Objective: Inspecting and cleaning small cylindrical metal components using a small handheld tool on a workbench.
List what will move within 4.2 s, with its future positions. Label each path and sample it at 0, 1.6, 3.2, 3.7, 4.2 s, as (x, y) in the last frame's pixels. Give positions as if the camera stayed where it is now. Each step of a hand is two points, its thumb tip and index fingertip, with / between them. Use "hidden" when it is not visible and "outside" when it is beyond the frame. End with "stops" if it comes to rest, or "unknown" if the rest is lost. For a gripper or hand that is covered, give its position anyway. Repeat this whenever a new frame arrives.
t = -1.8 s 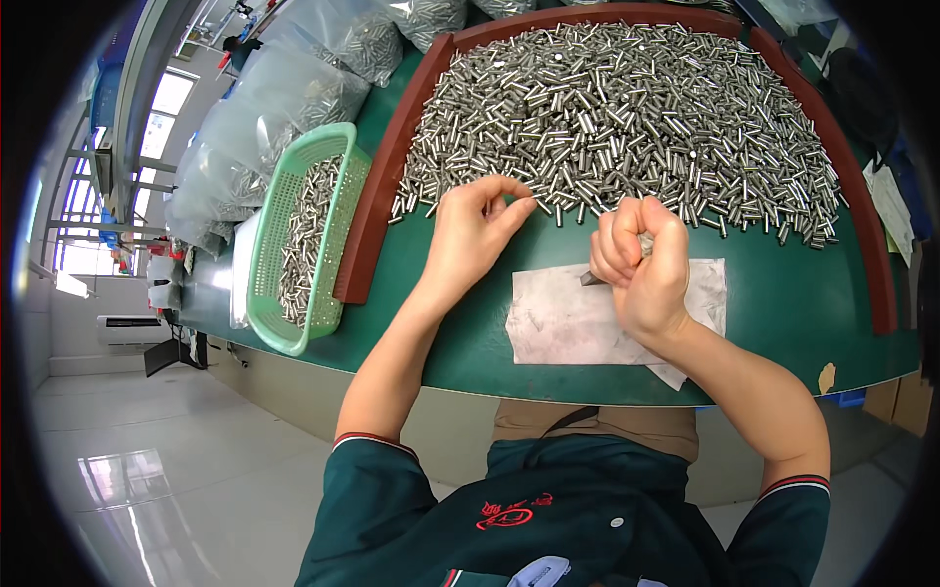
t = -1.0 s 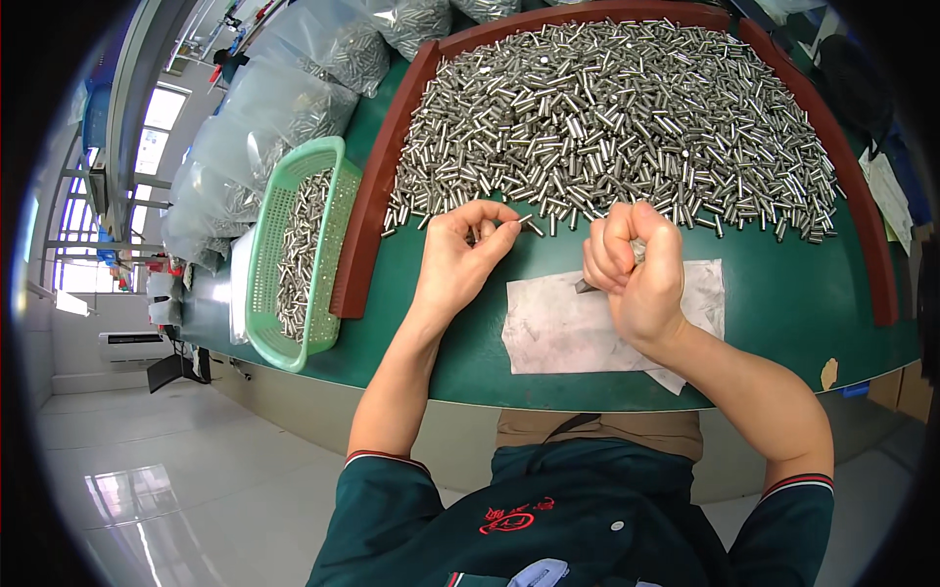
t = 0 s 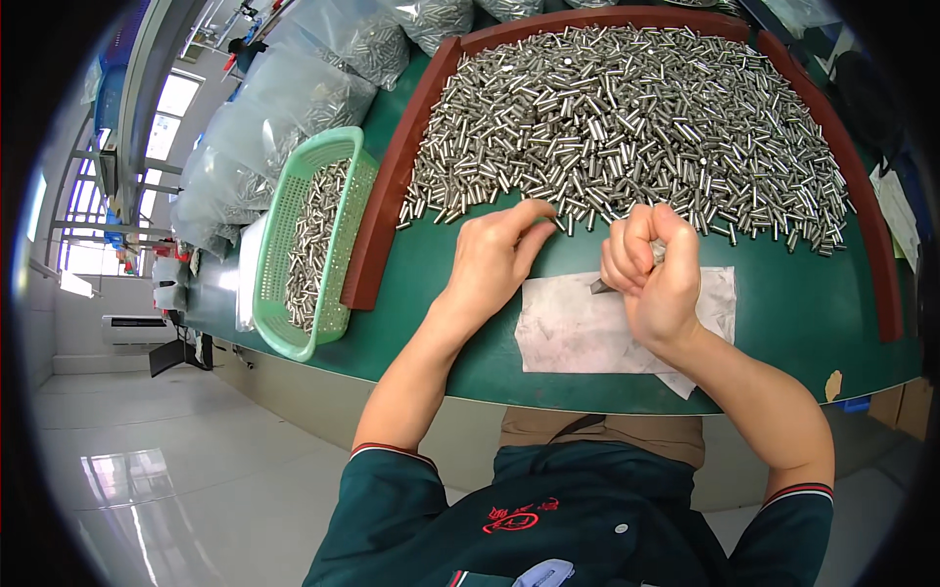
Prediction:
small steel pin: hidden hidden (520, 200) (502, 185) hidden
left hand: (543, 225)/(542, 217) (371, 170)/(396, 183) (511, 203)/(517, 189) (488, 187)/(501, 178) (509, 204)/(503, 196)

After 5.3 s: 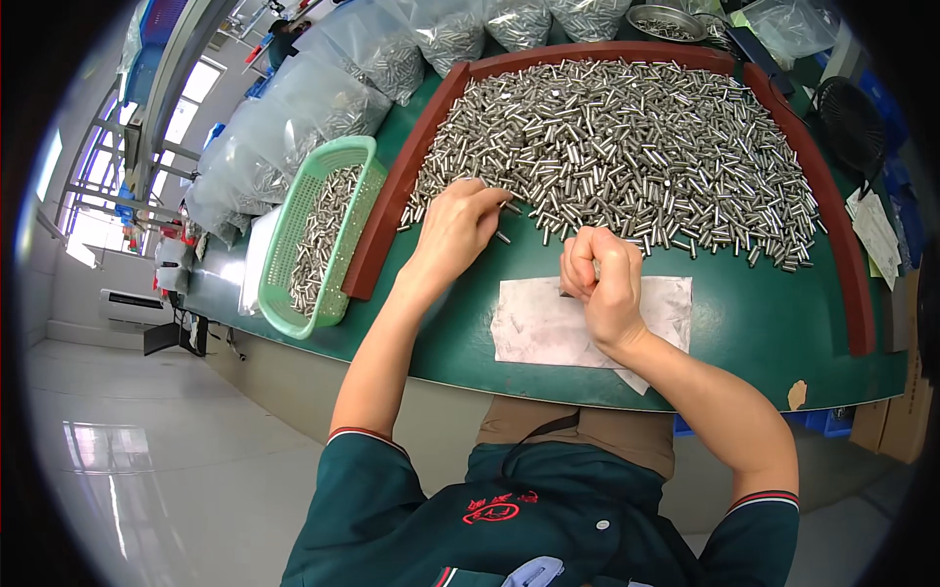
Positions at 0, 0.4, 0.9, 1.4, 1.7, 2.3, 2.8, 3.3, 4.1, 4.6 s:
left hand: (488, 216)/(495, 205) (487, 215)/(488, 209) (483, 237)/(486, 228) (481, 227)/(477, 224) (524, 84)/(520, 76) (658, 15)/(651, 9) (659, 1)/outside outside (507, 215)/(492, 209) (500, 229)/(492, 224)
right hand: (589, 238)/(589, 282) (595, 234)/(594, 279) (602, 229)/(599, 277) (599, 227)/(599, 275) (594, 241)/(589, 289) (563, 273)/(569, 304) (559, 270)/(564, 304) (590, 240)/(577, 284) (605, 233)/(600, 283) (609, 227)/(603, 279)

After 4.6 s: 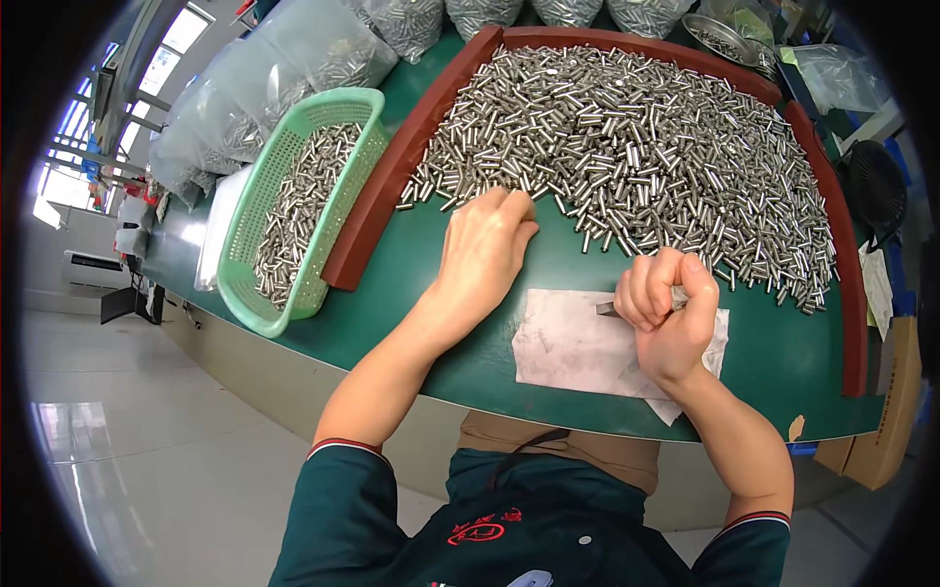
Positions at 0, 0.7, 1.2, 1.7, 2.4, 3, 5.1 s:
small steel pin: hidden (552, 224) (544, 218) (525, 211) hidden hidden hidden
small steel pin: hidden hidden hidden hidden (563, 212) (520, 191) hidden
left hand: (526, 225)/(518, 218) (546, 228)/(546, 225) (535, 211)/(548, 213) (522, 180)/(537, 202) (551, 215)/(548, 211) (511, 170)/(528, 189) (567, 309)/(559, 306)
right hand: (681, 255)/(661, 310) (670, 258)/(657, 307) (669, 255)/(656, 307) (670, 255)/(656, 306) (672, 251)/(657, 306) (672, 249)/(657, 304) (687, 236)/(667, 294)

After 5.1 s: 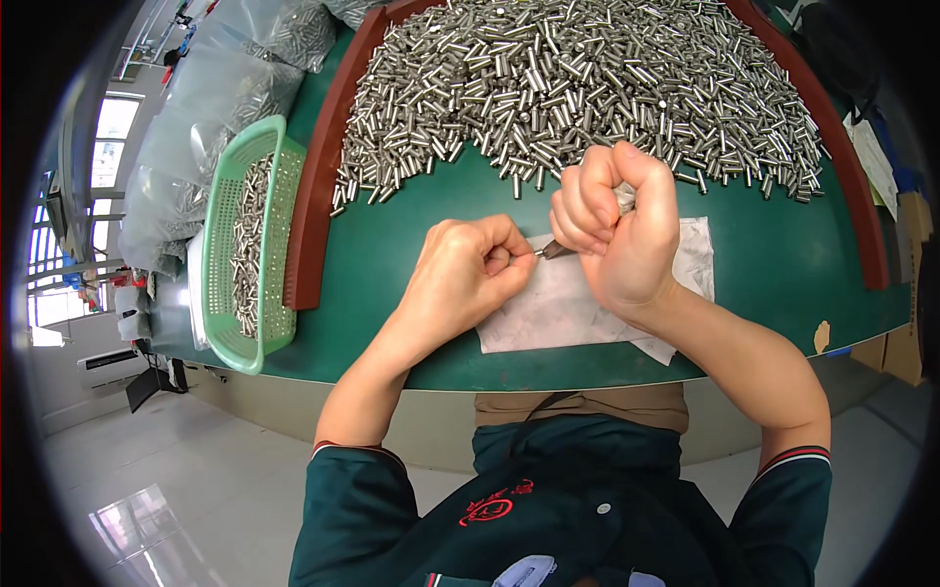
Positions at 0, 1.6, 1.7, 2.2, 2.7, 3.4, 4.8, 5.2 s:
small steel pin: (538, 254) hidden (539, 258) (540, 250) (473, 189) hidden hidden hidden
right hand: (614, 142)/(612, 216) (612, 151)/(615, 212) (611, 156)/(614, 214) (592, 175)/(597, 238) (607, 160)/(607, 229) (605, 162)/(606, 228) stops

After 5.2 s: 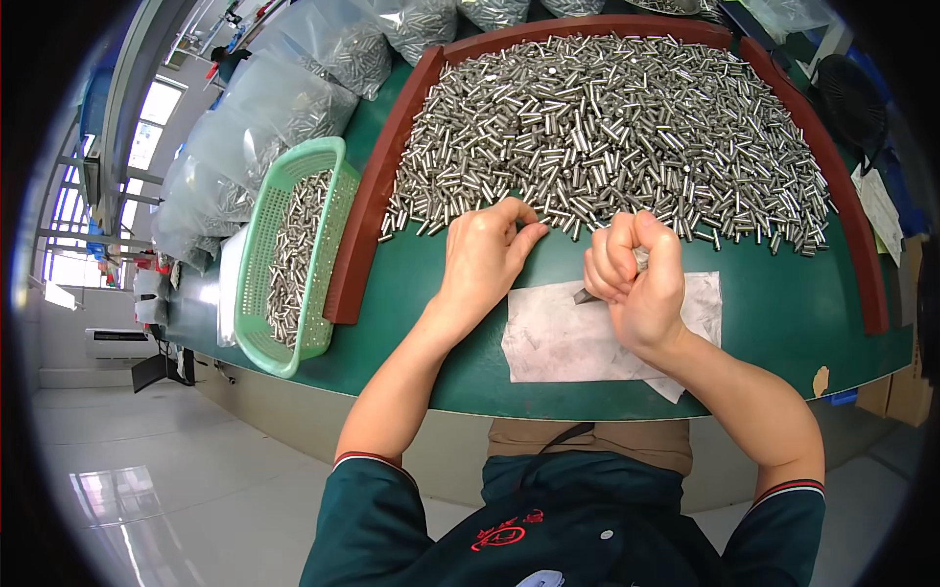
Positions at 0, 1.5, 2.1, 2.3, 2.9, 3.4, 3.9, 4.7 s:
small steel pin: hidden (542, 211) (515, 223) (517, 224) hidden hidden hidden hidden
left hand: (537, 230)/(524, 225) (532, 220)/(526, 211) (502, 224)/(512, 217) (508, 227)/(521, 215) (514, 220)/(504, 221) (508, 217)/(515, 219) (512, 215)/(528, 218) (546, 231)/(551, 214)

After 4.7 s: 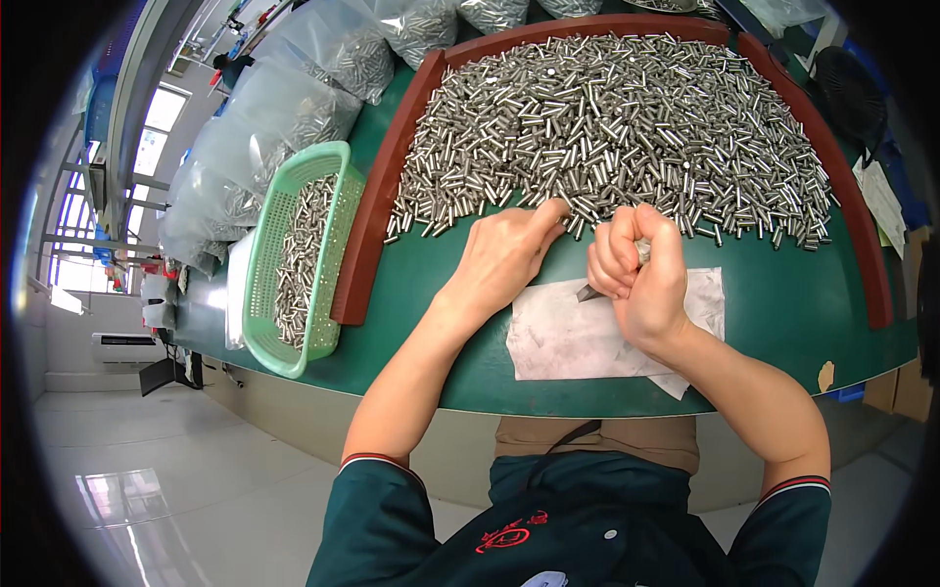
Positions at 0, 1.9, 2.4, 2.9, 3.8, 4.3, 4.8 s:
small steel pin: (566, 220) (494, 223) (490, 228) (491, 233) hidden hidden hidden
left hand: (550, 231)/(553, 214) (482, 193)/(497, 205) (477, 188)/(503, 221) (471, 184)/(509, 236) (539, 218)/(538, 194) (505, 209)/(512, 210) (513, 213)/(526, 210)

